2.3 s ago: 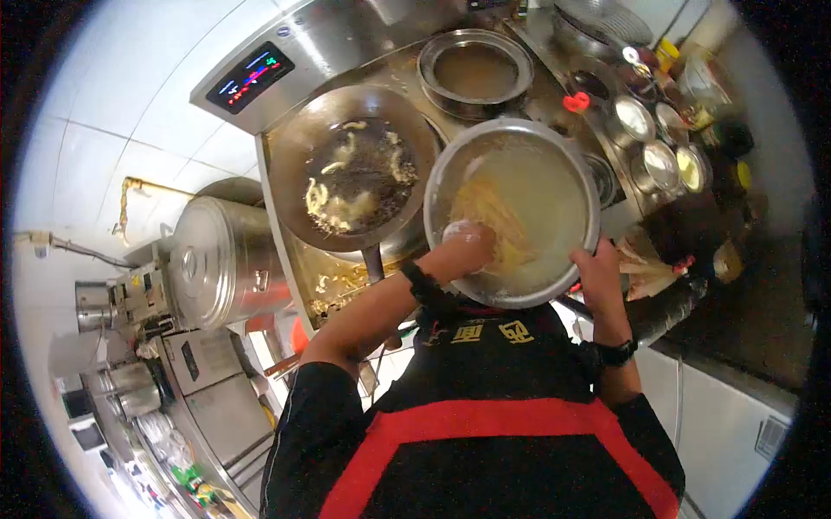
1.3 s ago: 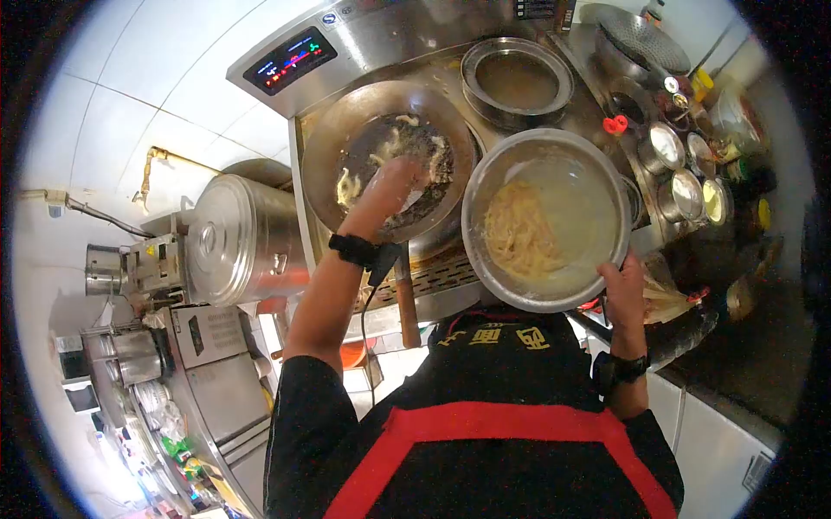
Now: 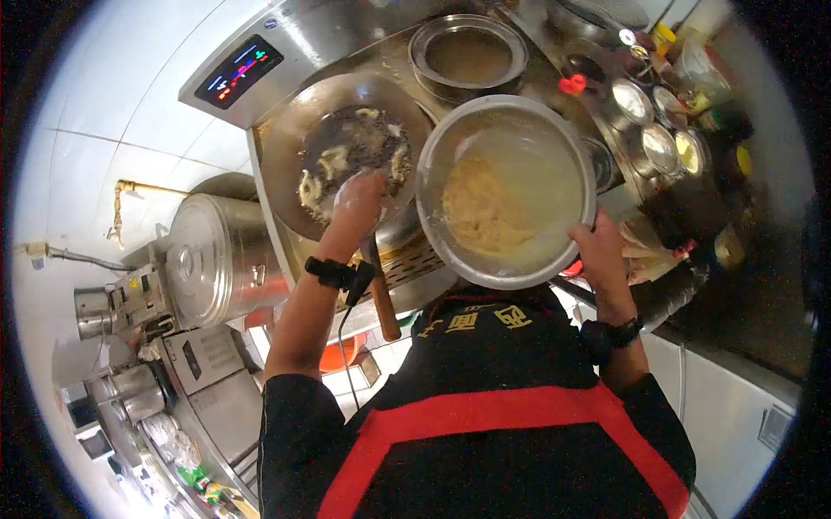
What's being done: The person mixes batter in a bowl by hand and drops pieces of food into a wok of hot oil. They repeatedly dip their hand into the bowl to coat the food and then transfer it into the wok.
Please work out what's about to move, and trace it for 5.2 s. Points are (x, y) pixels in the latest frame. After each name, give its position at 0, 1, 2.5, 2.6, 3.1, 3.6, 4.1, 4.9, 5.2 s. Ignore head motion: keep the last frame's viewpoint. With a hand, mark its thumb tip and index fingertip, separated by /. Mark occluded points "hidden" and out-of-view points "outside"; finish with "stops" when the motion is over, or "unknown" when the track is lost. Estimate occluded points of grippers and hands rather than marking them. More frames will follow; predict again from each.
large steel mixing bowl: (506, 192) (510, 191) (495, 198) (492, 200) (495, 196) (495, 191) (513, 191) (477, 195) (491, 195)
battered food strips: hidden hidden hidden hidden (467, 183) (322, 134) (302, 138) hidden hidden
left hand: (379, 196)/(387, 181) (459, 190)/(456, 186) (471, 235)/(473, 231) (481, 240)/(483, 236) (473, 208)/(471, 207) (317, 131)/(320, 131) (290, 143)/(293, 143) (452, 206)/(447, 207) (464, 213)/(464, 212)
right hand: (574, 226)/(570, 202) (574, 226)/(573, 208) (562, 233)/(556, 211) (560, 233)/(559, 211) (564, 231)/(564, 210) (564, 231)/(566, 209) (580, 242)/(583, 219) (548, 230)/(549, 205) (558, 234)/(556, 214)

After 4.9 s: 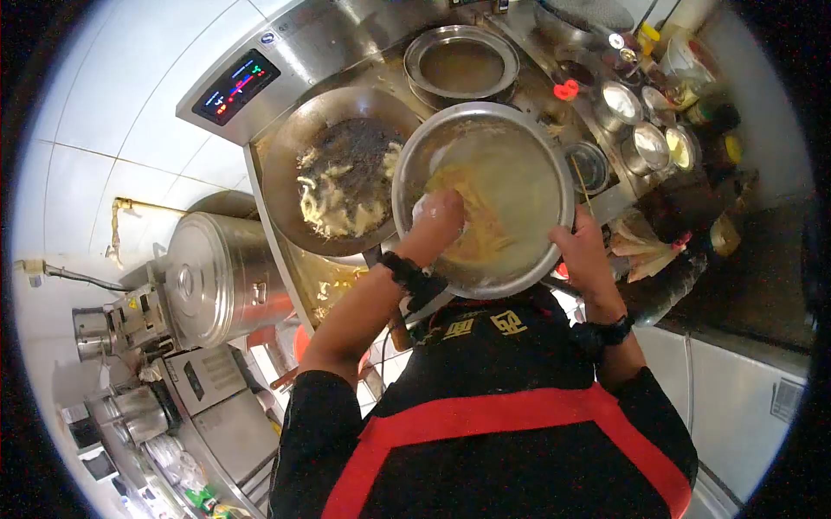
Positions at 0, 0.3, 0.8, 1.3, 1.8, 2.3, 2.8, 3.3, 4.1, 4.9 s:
large steel mixing bowl: (483, 201) (495, 201) (514, 199) (515, 203) (502, 207) (505, 205) (515, 197) (527, 198) (514, 200) (517, 193)
battered food strips: hidden hidden hidden hidden hidden hidden hidden hidden (483, 213) (407, 147)
left hand: (456, 214)/(451, 215) (469, 220)/(468, 219) (379, 173)/(377, 170) (338, 182)/(342, 180) (460, 250)/(464, 244) (461, 242)/(461, 238) (391, 133)/(384, 144) (345, 127)/(346, 118) (484, 223)/(478, 218) (392, 154)/(396, 153)
right hand: (554, 231)/(552, 207) (563, 234)/(559, 216) (580, 235)/(578, 209) (581, 235)/(580, 209) (572, 238)/(568, 217) (572, 233)/(570, 210) (582, 231)/(581, 207) (591, 239)/(593, 213) (582, 233)/(580, 211) (587, 228)/(585, 205)

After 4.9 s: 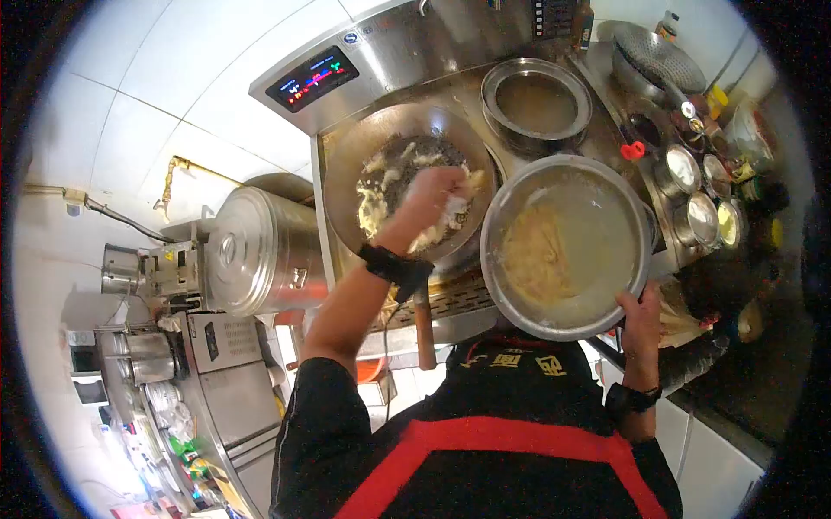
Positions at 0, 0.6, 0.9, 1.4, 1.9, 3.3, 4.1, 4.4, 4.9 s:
large steel mixing bowl: (566, 248) (578, 248) (570, 241) (547, 251) (556, 250) (553, 257) (554, 251) (562, 253) (572, 258)
battered food strips: hidden hidden hidden hidden hidden (511, 264) (506, 220) hidden hidden
left hand: (457, 185)/(461, 184) (388, 142)/(383, 139) (452, 168)/(448, 166) (519, 262)/(524, 254) (529, 254)/(529, 251) (511, 272)/(510, 264) (498, 225)/(497, 216) (446, 167)/(451, 165) (474, 164)/(480, 154)
right hand: (623, 296)/(627, 272) (629, 305)/(635, 281) (621, 293)/(625, 271) (603, 295)/(605, 275) (610, 295)/(615, 276) (607, 300)/(607, 280) (611, 298)/(614, 270) (617, 302)/(623, 272) (621, 309)/(627, 286)

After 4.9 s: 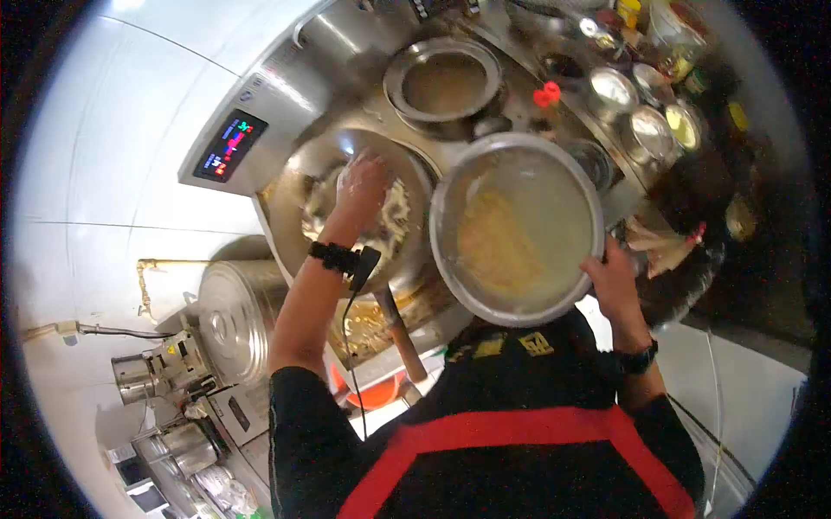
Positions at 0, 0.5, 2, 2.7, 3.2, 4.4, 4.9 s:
large steel mixing bowl: (517, 230) (500, 246) (518, 240) (510, 246) (508, 232) (519, 235) (512, 243)
left hand: (387, 176)/(389, 164) (481, 284)/(486, 282) (324, 226)/(332, 218) (476, 281)/(479, 275) (458, 249)/(455, 238) (465, 256)/(463, 253) (486, 270)/(484, 267)
right hand: (585, 263)/(586, 236) (571, 266)/(568, 244) (588, 271)/(587, 239) (580, 271)/(578, 246) (579, 259)/(577, 226) (585, 262)/(583, 235) (585, 269)/(580, 244)

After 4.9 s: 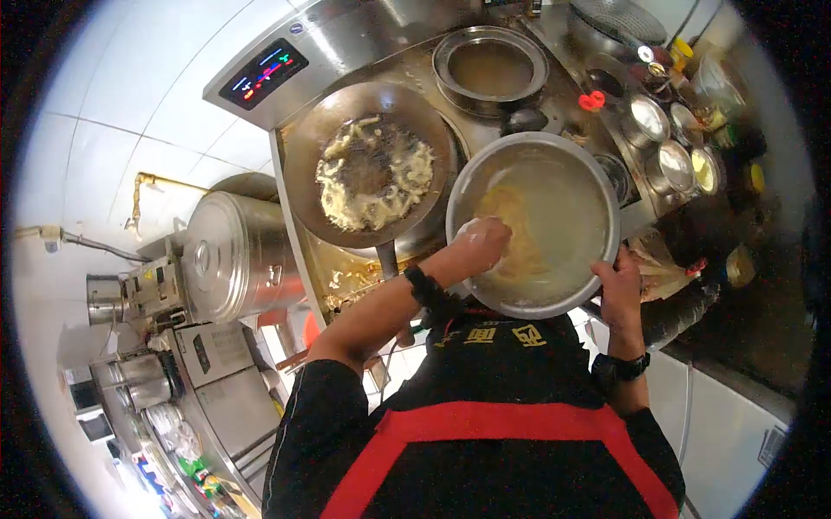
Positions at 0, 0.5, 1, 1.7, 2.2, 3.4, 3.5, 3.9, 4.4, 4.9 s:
large steel mixing bowl: (532, 224) (532, 218) (538, 223) (535, 220) (532, 225) (555, 210) (551, 209) (526, 217) (524, 214) (536, 215)
battered food strips: (506, 237) (447, 192) (363, 151) hidden hidden hidden hidden hidden hidden hidden
left hand: (498, 247)/(496, 245) (432, 190)/(431, 182) (348, 145)/(348, 141) (458, 230)/(460, 225) (496, 249)/(496, 244) (435, 147)/(432, 144) (464, 187)/(460, 179) (490, 229)/(487, 228) (481, 220)/(486, 212) (344, 127)/(342, 130)
right hand: (597, 266)/(596, 242) (598, 261)/(601, 235) (600, 271)/(603, 243) (596, 262)/(597, 237) (594, 263)/(596, 239) (610, 256)/(611, 234) (605, 255)/(606, 231) (590, 258)/(594, 233) (591, 261)/(593, 237) (602, 262)/(605, 239)

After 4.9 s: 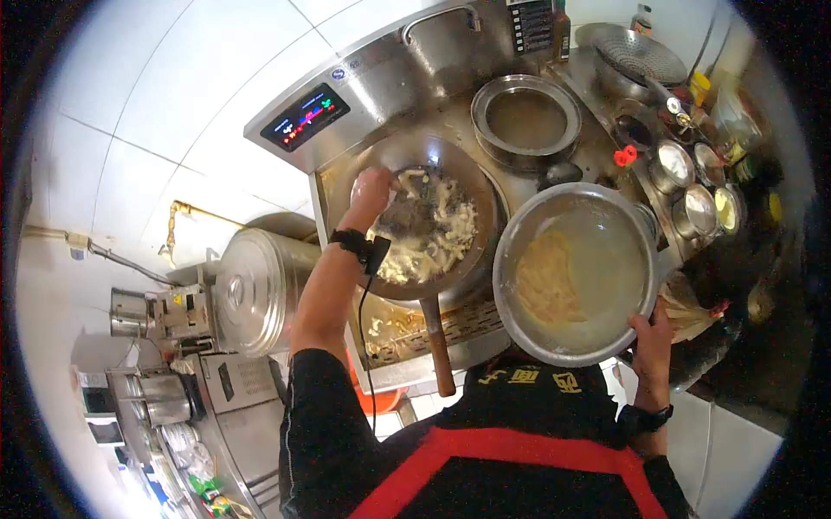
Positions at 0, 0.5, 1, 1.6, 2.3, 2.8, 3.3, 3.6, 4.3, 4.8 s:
battered food strips: hidden hidden hidden hidden hidden hidden hidden (563, 271) (406, 229) hidden
left hand: (391, 181)/(388, 183) (372, 171)/(377, 172) (501, 291)/(503, 285) (530, 303)/(527, 297) (412, 182)/(414, 181) (500, 207)/(504, 207) (549, 271)/(544, 271) (559, 274)/(559, 267) (396, 222)/(398, 219) (537, 291)/(538, 278)
right hand: (634, 317)/(637, 293) (638, 316)/(642, 292) (619, 311)/(620, 287) (626, 313)/(627, 290) (635, 316)/(639, 287) (638, 316)/(641, 290) (622, 317)/(626, 292) (631, 317)/(633, 291) (642, 319)/(645, 293) (637, 318)/(638, 297)

